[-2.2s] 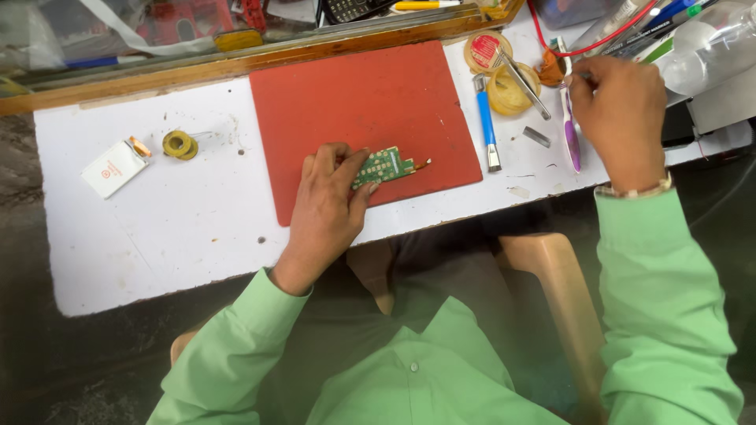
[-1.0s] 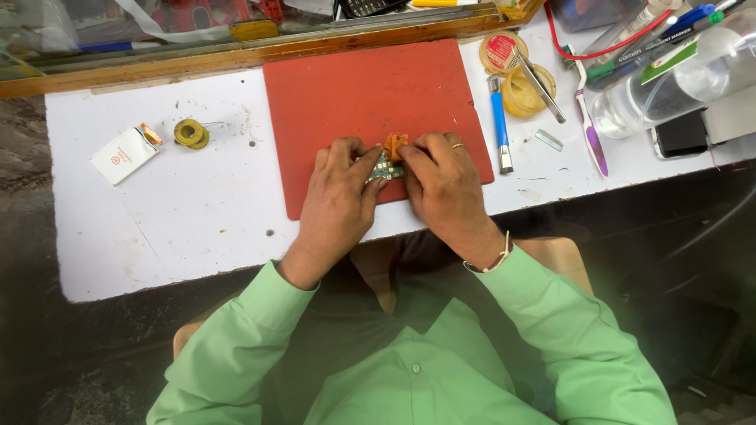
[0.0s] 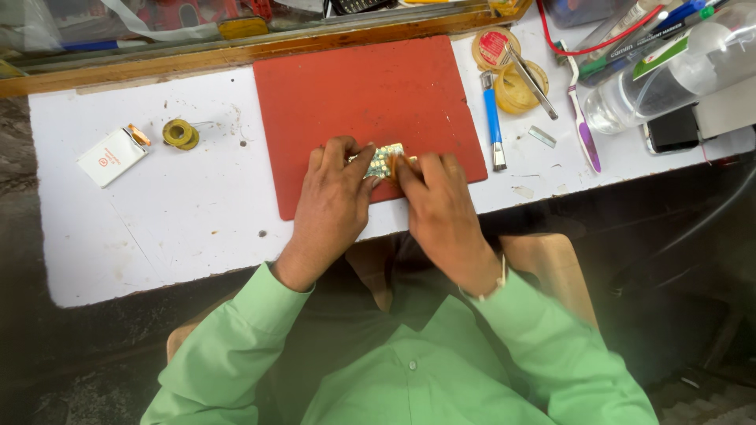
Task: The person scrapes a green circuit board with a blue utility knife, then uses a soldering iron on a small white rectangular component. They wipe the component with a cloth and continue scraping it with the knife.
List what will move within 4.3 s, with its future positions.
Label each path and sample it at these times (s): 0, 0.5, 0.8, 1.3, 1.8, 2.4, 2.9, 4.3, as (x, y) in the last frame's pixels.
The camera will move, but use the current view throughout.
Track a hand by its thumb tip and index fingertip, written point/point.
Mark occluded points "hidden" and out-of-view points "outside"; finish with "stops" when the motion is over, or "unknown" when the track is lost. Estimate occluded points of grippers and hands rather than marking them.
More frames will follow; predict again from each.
orange cloth: (396, 165) (391, 147) (408, 185) (548, 149) (562, 84) stops
blue utility knife: (493, 119) (493, 119) (493, 119) (493, 119) (493, 119) (493, 119) (483, 117) (456, 178)
right hand: (410, 185)/(398, 161) (404, 168)/(392, 144) (434, 202)/(419, 178) (562, 135)/(565, 122) (619, 109)/(626, 97) (573, 143)/(581, 132) (479, 145)/(495, 122) (443, 183)/(446, 168)

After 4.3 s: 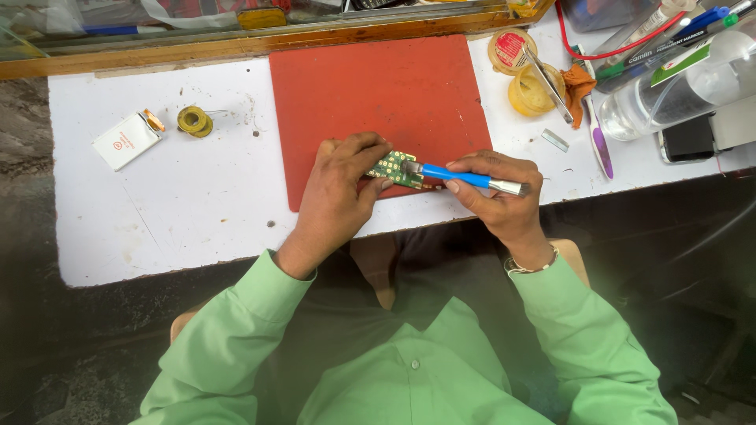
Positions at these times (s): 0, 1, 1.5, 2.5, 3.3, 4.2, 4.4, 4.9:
green circuit board: (392, 168) (391, 167) (392, 167) (381, 156) (380, 157) (386, 157) stops
blue utility knife: (465, 178) (469, 179) (470, 173) (502, 95) (495, 107) (495, 107) (495, 103) (527, 112)
left hand: (388, 184)/(390, 147) (388, 183)/(390, 148) (389, 183)/(390, 148) (380, 175)/(380, 133) (381, 176)/(383, 137) stops
right hand: (452, 184)/(456, 169) (454, 182)/(457, 168) (456, 186)/(458, 171) (501, 119)/(496, 93) (416, 201)/(398, 163) (514, 113)/(526, 98) (486, 120)/(494, 104) (524, 128)/(519, 102)

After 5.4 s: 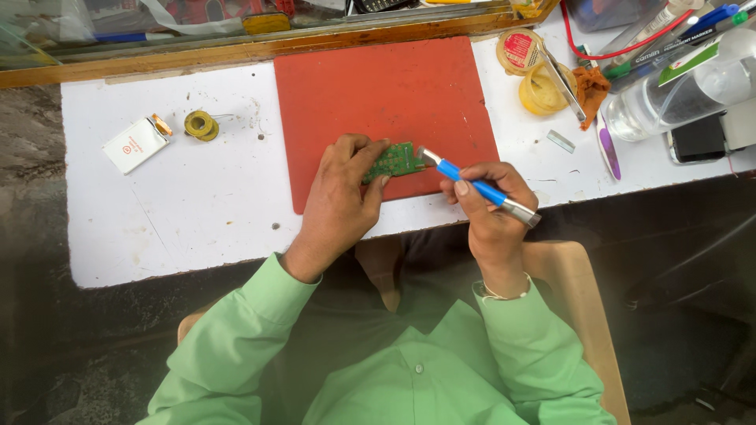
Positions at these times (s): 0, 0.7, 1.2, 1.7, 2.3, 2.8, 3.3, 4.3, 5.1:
blue utility knife: (478, 187) (467, 171) (464, 175) (463, 180) (469, 181) (471, 188) (471, 188) (470, 178) (465, 178)
right hand: (462, 182)/(467, 169) (448, 163)/(449, 155) (445, 165)/(447, 156) (445, 170)/(447, 161) (447, 173)/(448, 164) (445, 179)/(449, 171) (446, 180)/(448, 172) (446, 170)/(449, 161) (440, 170)/(444, 158)

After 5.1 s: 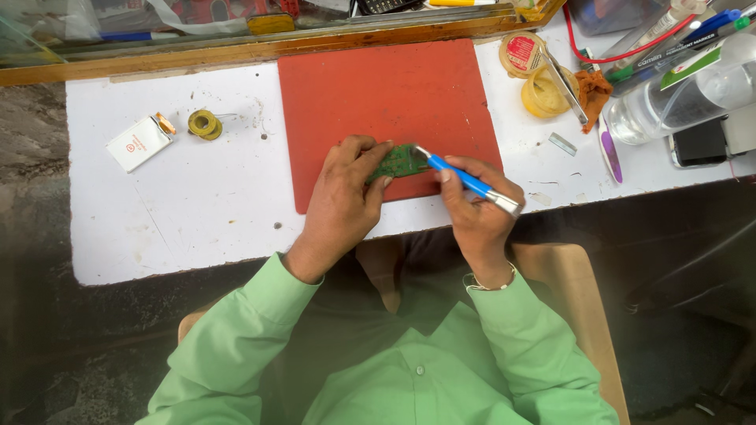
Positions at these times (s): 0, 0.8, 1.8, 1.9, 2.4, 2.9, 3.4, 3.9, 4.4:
right hand: (442, 171)/(446, 160) (444, 173)/(446, 163) (446, 177)/(446, 170) (446, 178)/(447, 171) (447, 181)/(448, 175) (446, 180)/(448, 175) (450, 179)/(450, 172) stops

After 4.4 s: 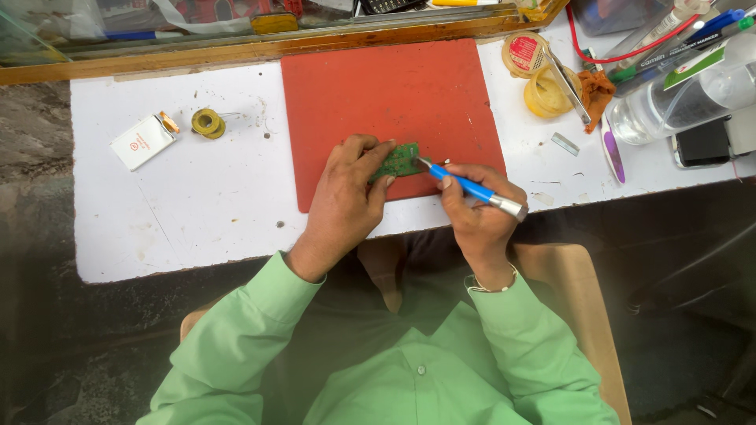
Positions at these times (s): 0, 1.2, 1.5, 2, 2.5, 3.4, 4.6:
blue utility knife: (471, 187) (472, 176) (536, 114) (502, 88) stops
right hand: (449, 176)/(451, 167) (454, 166)/(460, 154) (514, 116)/(523, 96) (505, 114)/(515, 85) (539, 104)/(547, 85) (566, 154)/(530, 121) (440, 191)/(418, 149)

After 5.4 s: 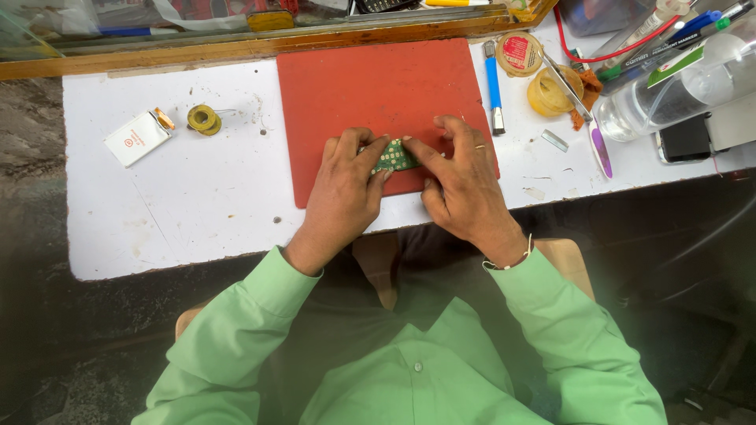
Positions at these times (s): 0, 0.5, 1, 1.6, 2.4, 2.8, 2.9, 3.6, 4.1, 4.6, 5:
green circuit board: (392, 156) (392, 155) (386, 82) (382, 70) stops
white rectangular component: (137, 137) (137, 137) (137, 137) (147, 132) (356, 152) (348, 151) (350, 152) (354, 152) (354, 144) stops
left hand: (387, 174)/(389, 138) (385, 173)/(385, 138) (387, 85)/(388, 54) (182, 106)/(112, 45) (354, 167)/(364, 144) (354, 173)/(368, 149) (356, 174)/(370, 151) (358, 170)/(374, 147) (369, 169)/(373, 138) (366, 166)/(375, 131) (364, 163)/(374, 130)
right hand: (434, 184)/(410, 142) (439, 203)/(414, 164) (454, 185)/(452, 150) (454, 175)/(460, 143) (450, 181)/(450, 151) (409, 173)/(391, 146) (407, 164)/(385, 138) (413, 168)/(388, 149) (417, 154)/(390, 123) stops

